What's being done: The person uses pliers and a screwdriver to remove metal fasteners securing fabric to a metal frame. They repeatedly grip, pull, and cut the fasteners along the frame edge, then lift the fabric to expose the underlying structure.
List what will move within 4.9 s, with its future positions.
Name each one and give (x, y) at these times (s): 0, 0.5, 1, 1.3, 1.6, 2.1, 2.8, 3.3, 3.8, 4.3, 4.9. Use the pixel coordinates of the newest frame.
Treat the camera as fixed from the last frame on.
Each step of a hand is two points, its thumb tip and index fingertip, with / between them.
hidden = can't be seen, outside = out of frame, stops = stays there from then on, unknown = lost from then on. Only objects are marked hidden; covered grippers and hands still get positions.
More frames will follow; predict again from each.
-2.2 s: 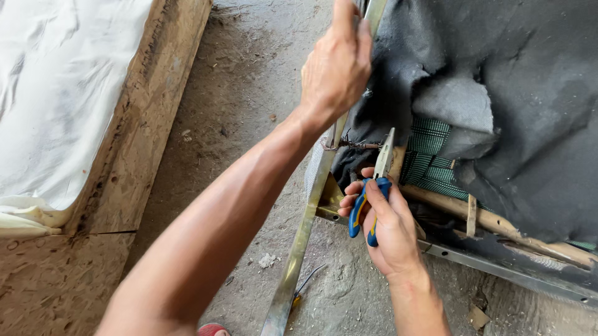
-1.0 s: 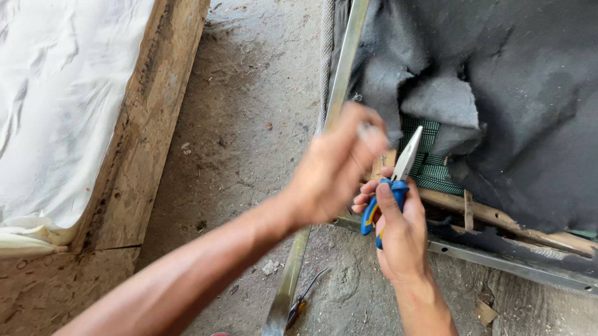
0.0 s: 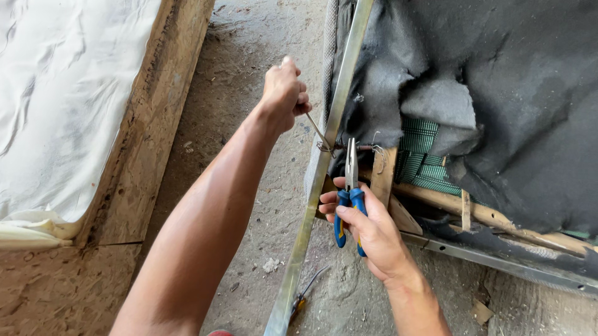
blue and yellow long-nose pliers: (351, 190) (343, 178) (337, 191) (338, 193) (340, 195) (344, 185) (346, 181) (353, 194) (336, 158) (341, 140) (344, 146)
screwdriver with white knob: (306, 112) (301, 123) (304, 100) (307, 81) (309, 94) (297, 112) (275, 81) (285, 132) (279, 159) (282, 143) (282, 147)
left hand: (287, 59)/(300, 74) (288, 87)/(292, 91) (292, 41)/(301, 56) outside/(313, 25) (321, 8)/(323, 35) (323, 39)/(319, 64) (293, 82)/(282, 104) (302, 140)/(297, 147) (283, 173)/(282, 176) (304, 142)/(300, 155) (307, 151)/(306, 155)
right hand: (341, 207)/(335, 183) (334, 196)/(327, 171) (335, 210)/(321, 185) (336, 211)/(321, 188) (339, 216)/(324, 193) (341, 193)/(326, 182) (344, 198)/(336, 190) (362, 206)/(340, 193) (353, 176)/(345, 141) (353, 156)/(336, 126) (360, 162)/(350, 123)

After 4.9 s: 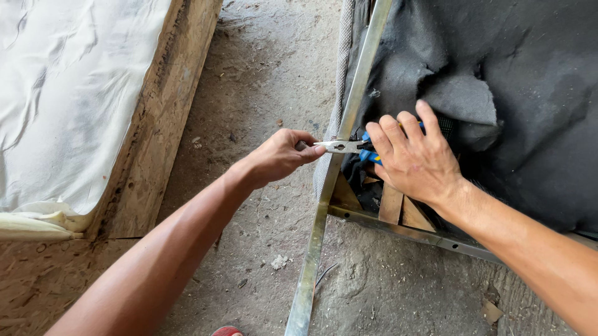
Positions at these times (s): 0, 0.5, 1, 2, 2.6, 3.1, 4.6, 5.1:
blue and yellow long-nose pliers: (363, 147) (365, 148) (360, 139) (442, 161) (374, 212) (366, 204) (381, 195) (380, 195)
screwdriver with white knob: (299, 146) (268, 124) (268, 123) (268, 136) (313, 135) (299, 136) (368, 87) (376, 92)
left hand: (326, 150)/(322, 154) (294, 124)/(291, 124) (293, 121)/(289, 125) (339, 154)/(334, 150) (332, 137)/(323, 143) (320, 141)/(318, 135) (375, 49)/(379, 82) (381, 58)/(383, 89)
right hand: (379, 163)/(372, 123) (385, 140)/(385, 136) (369, 158)/(381, 145) (434, 184)/(433, 152) (377, 225)/(350, 219) (367, 211)/(340, 211) (383, 203)/(353, 198) (382, 203)/(352, 198)

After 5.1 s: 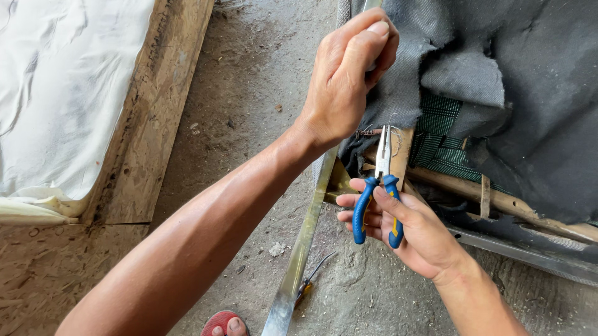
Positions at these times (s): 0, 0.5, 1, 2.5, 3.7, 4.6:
blue and yellow long-nose pliers: (380, 179) (379, 177) (373, 177) (371, 177) (368, 178) (373, 178)
screwdriver with white knob: (371, 67) (363, 87) (322, 110) (360, 72) hidden (300, 130)
left hand: (375, 28)/(379, 64) (370, 53)/(373, 82) (313, 34)/(325, 53) (366, 43)/(368, 72) (350, 47)/(355, 72) (288, 90)/(292, 109)
right hand: (382, 187)/(352, 183) (379, 186)/(351, 183) (369, 186)/(347, 180) (366, 186)/(352, 175) (362, 187)/(347, 178) (369, 188)/(351, 178)

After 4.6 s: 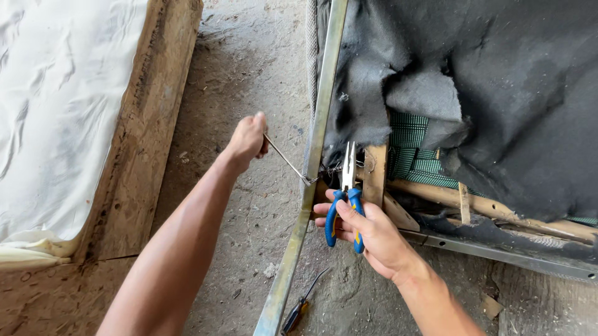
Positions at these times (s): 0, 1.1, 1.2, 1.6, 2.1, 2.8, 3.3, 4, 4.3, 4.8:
screwdriver with white knob: (278, 151) hidden hidden hidden hidden (304, 157) (278, 148) (288, 155) hidden hidden
left hand: (262, 114)/(269, 132) (320, 93)/(327, 90) (325, 98)/(332, 95) (327, 103)/(334, 97) (334, 110)/(340, 102) (306, 111)/(311, 134) (258, 104)/(262, 111) (260, 63)/(273, 86) (290, 73)/(298, 99) (320, 141)/(327, 142)

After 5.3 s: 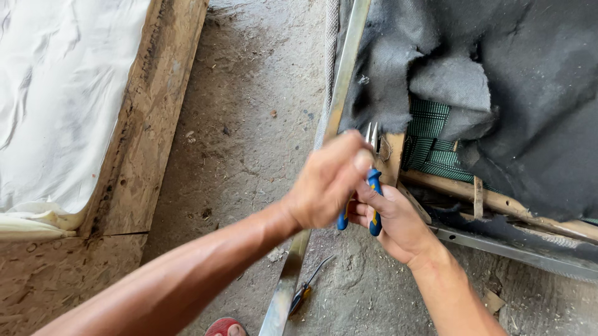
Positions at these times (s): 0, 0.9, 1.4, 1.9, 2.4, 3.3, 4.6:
blue and yellow long-nose pliers: (368, 175) (369, 178) (366, 178) (364, 179) (367, 175) (365, 181) (528, 106)
screwdriver with white knob: hidden (294, 116) (316, 153) (303, 129) (330, 156) (328, 114) (365, 146)
left hand: (357, 160)/(362, 164) (289, 68)/(287, 77) (325, 91)/(316, 87) (300, 67)/(297, 73) (350, 168)/(338, 141) (341, 125)/(327, 126) (365, 158)/(354, 154)
right hand: (363, 184)/(343, 184) (365, 188)/(347, 180) (363, 187)/(345, 181) (361, 187)/(343, 179) (367, 188)/(351, 186) (372, 203)/(339, 182) (440, 149)/(537, 31)

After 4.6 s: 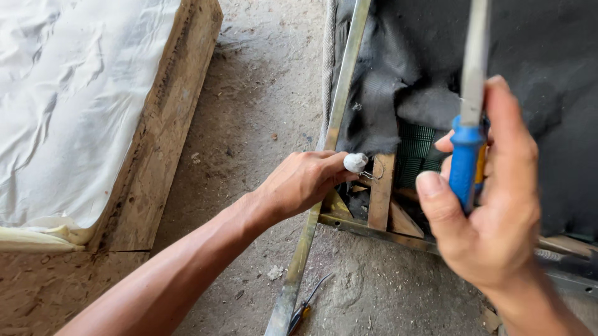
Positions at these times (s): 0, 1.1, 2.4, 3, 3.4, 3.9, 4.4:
blue and yellow long-nose pliers: (469, 131) (390, 144) (342, 231) (334, 213) (336, 207) (349, 236) (352, 180)
screwdriver with white knob: (352, 164) (307, 141) (285, 134) (289, 132) (293, 125) (304, 114) (291, 85)
left hand: (353, 175)/(343, 171) (314, 121)/(310, 139) (283, 102)/(287, 119) (290, 103)/(292, 121) (290, 96)/(294, 114) (307, 116)/(307, 127) (297, 87)/(303, 100)
right hand: (406, 164)/(471, 75) (375, 174)/(395, 125) (350, 250)/(339, 245) (347, 217)/(322, 216) (350, 221)/(318, 212) (361, 255)/(341, 237) (370, 195)/(349, 165)

